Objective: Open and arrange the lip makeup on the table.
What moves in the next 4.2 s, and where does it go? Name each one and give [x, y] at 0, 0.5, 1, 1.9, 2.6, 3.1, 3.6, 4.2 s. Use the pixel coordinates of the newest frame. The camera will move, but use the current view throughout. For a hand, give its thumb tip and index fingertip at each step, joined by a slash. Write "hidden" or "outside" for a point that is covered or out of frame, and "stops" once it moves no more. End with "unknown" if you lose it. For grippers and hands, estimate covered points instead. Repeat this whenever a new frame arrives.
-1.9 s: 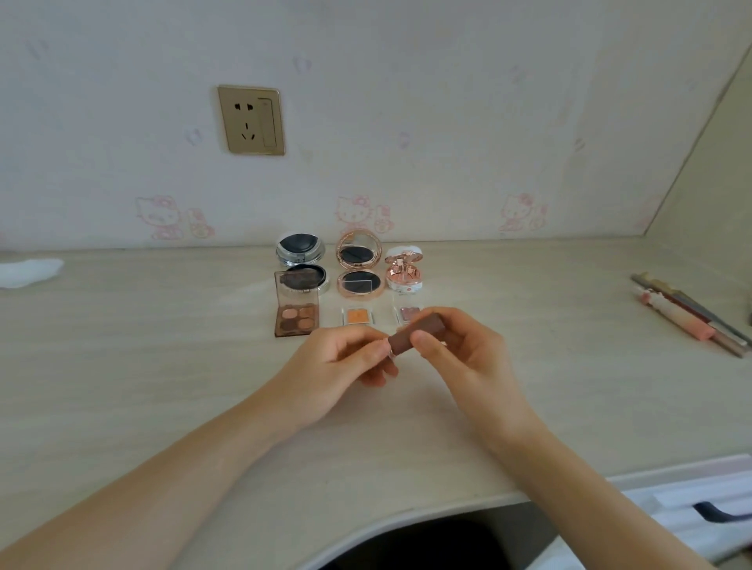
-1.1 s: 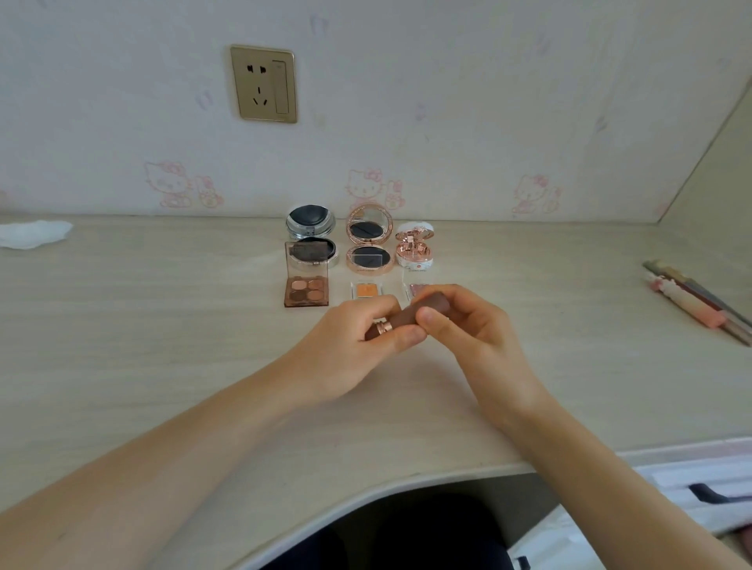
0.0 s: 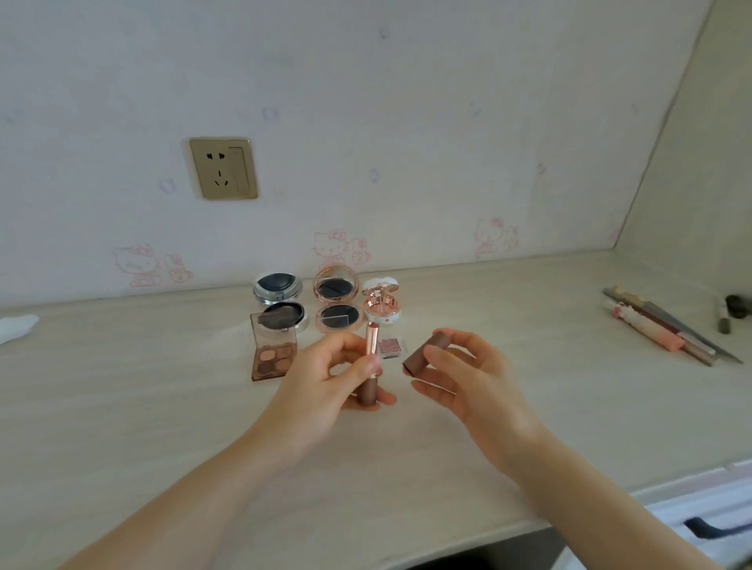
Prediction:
brown and rose-gold lipstick: [370, 367] [437, 294] [429, 289] stops
brown lipstick cap: [427, 354] [472, 306] [449, 291] [440, 289] stops
left hand: [375, 355]/[378, 357] [447, 287]/[440, 287] [431, 284]/[424, 285] [424, 283]/[421, 282] [421, 275]/[419, 275] [507, 322]/[509, 310] [657, 326]/[656, 323] [724, 291]/[722, 287]
right hand: [426, 348]/[427, 340] [471, 309]/[476, 292] [449, 294]/[448, 282] [438, 299]/[438, 284] [485, 308]/[482, 293] [600, 346]/[587, 328] [747, 343]/[734, 331] outside

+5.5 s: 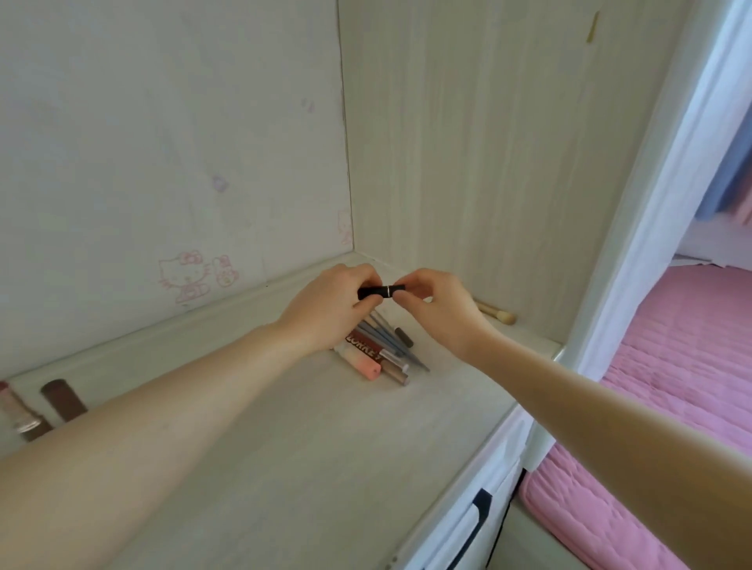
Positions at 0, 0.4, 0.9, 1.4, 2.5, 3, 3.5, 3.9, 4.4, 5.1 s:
black lipstick: [396, 289] [293, 326] outside outside outside outside outside outside [37, 465] [52, 447]
black lipstick cap: [371, 293] [254, 333] outside outside outside outside outside [81, 441] [65, 447] [73, 438]
left hand: [382, 295]/[383, 290] [267, 344]/[260, 328] outside outside outside outside outside outside [18, 464]/[23, 459] [32, 448]/[26, 447]
right hand: [395, 289]/[391, 285] [301, 329]/[284, 317] outside outside outside outside outside [71, 441]/[85, 410] [58, 450]/[58, 427] [73, 447]/[74, 427]

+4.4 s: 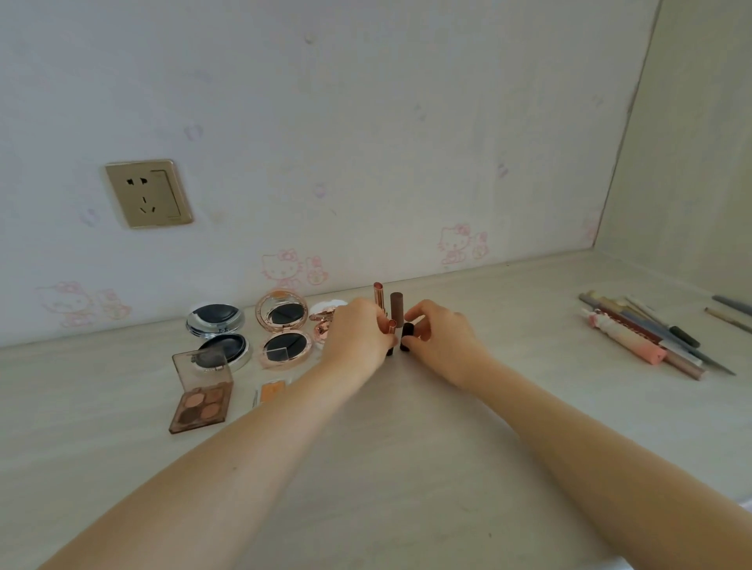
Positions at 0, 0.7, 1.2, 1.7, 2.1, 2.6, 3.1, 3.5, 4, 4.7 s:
pink lip gloss with white bunny cap: [627, 338] [627, 338] [627, 338] [627, 338] [627, 338] [627, 338] [619, 341] [592, 364] [509, 347] [297, 376]
left hand: [390, 335]/[392, 334] [390, 330]/[385, 329] [379, 336]/[377, 331] [371, 364]/[376, 348] [429, 352]/[436, 332] [588, 341]/[614, 316] [612, 328]/[622, 323] [578, 350]/[587, 351] [505, 336]/[494, 315] [289, 389]/[291, 366]
right hand: [405, 336]/[405, 322] [408, 338]/[405, 327] [414, 341]/[410, 321] [456, 340]/[460, 315] [548, 345]/[549, 322] [673, 351]/[649, 328] [651, 362]/[621, 334] [640, 381]/[619, 369] [529, 388]/[534, 365] [313, 421]/[301, 415]

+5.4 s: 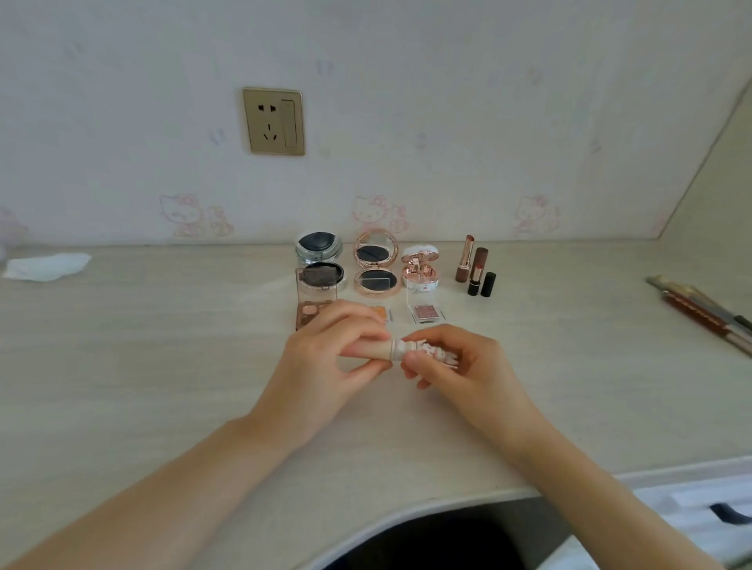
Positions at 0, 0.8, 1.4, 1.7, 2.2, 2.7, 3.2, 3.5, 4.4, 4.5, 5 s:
pink lip gloss with white bunny cap: [392, 350] [400, 357] [398, 361] [398, 355] [399, 347] [398, 358] [399, 358] [400, 353] [431, 343] [445, 347] [504, 341]
left hand: [392, 355]/[384, 333] [397, 369]/[392, 343] [397, 373]/[397, 351] [393, 366]/[394, 342] [393, 362]/[386, 341] [388, 372]/[388, 348] [390, 369]/[393, 342] [388, 364]/[390, 343] [425, 384]/[428, 349] [441, 394]/[453, 352] [517, 387]/[527, 355]
right hand: [403, 354]/[399, 345] [403, 362]/[403, 366] [397, 380]/[398, 353] [410, 349]/[407, 358] [417, 341]/[411, 336] [404, 357]/[411, 337] [415, 346]/[417, 347] [411, 348]/[420, 320] [460, 327]/[463, 298] [470, 324]/[471, 295] [510, 293]/[506, 284]

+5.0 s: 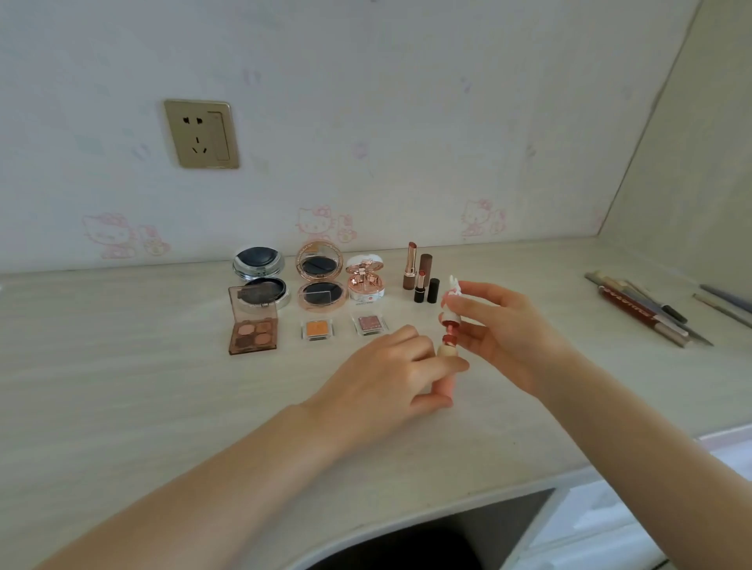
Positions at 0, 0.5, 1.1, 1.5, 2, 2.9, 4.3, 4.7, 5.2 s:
pink lip gloss with white bunny cap: [448, 347] [428, 345] [411, 336] [410, 337] [411, 344] [411, 331] stops
red-brown Colorkey lip gloss: [642, 316] [642, 316] [642, 316] [642, 316] [642, 316] [658, 315] [600, 318] [483, 319] [302, 348]
left hand: [453, 395]/[463, 361] [449, 385]/[447, 357] [439, 366]/[434, 349] [442, 373]/[437, 352] [435, 357]/[425, 332] [612, 315]/[623, 299] [595, 325]/[586, 322] [470, 333]/[471, 325] [268, 340]/[284, 372]
right hand: [444, 300]/[444, 290] [413, 306]/[418, 297] [394, 307]/[401, 302] [393, 309]/[400, 302] [449, 315]/[439, 309] [685, 327]/[673, 319] [654, 297]/[650, 311] [534, 294]/[541, 326] [343, 315]/[350, 349]

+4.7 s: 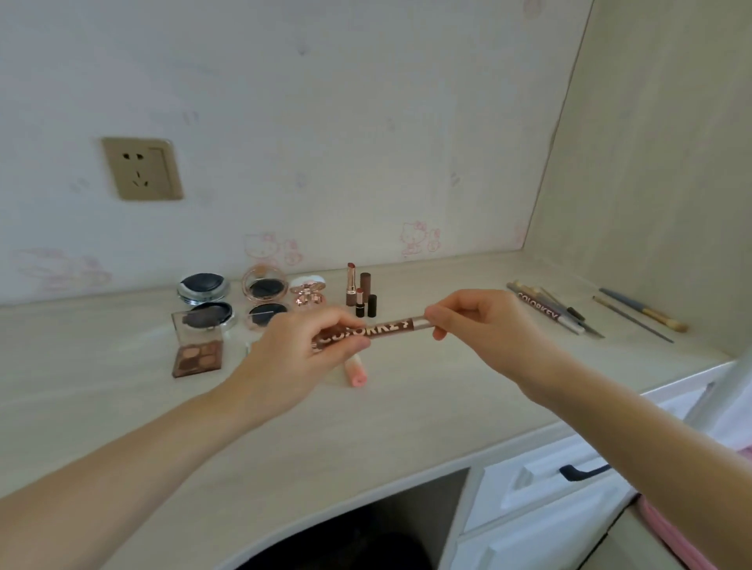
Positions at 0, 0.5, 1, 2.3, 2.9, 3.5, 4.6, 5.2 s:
red-brown Colorkey lip gloss: [376, 329] [211, 368] [185, 375] [172, 386] [176, 386] [182, 382] [234, 379] [383, 356]
left hand: [368, 342]/[372, 335] [188, 363]/[206, 393] [175, 385]/[186, 370] [174, 389]/[179, 381] [173, 392]/[181, 381] [174, 392]/[178, 378] [228, 413]/[248, 387] [406, 419]/[402, 353]
right hand: [424, 305]/[430, 332] [262, 335]/[265, 364] [259, 336]/[249, 379] [237, 361]/[237, 377] [241, 383]/[233, 376] [243, 370]/[246, 352] [309, 306]/[296, 295] [386, 290]/[375, 284]

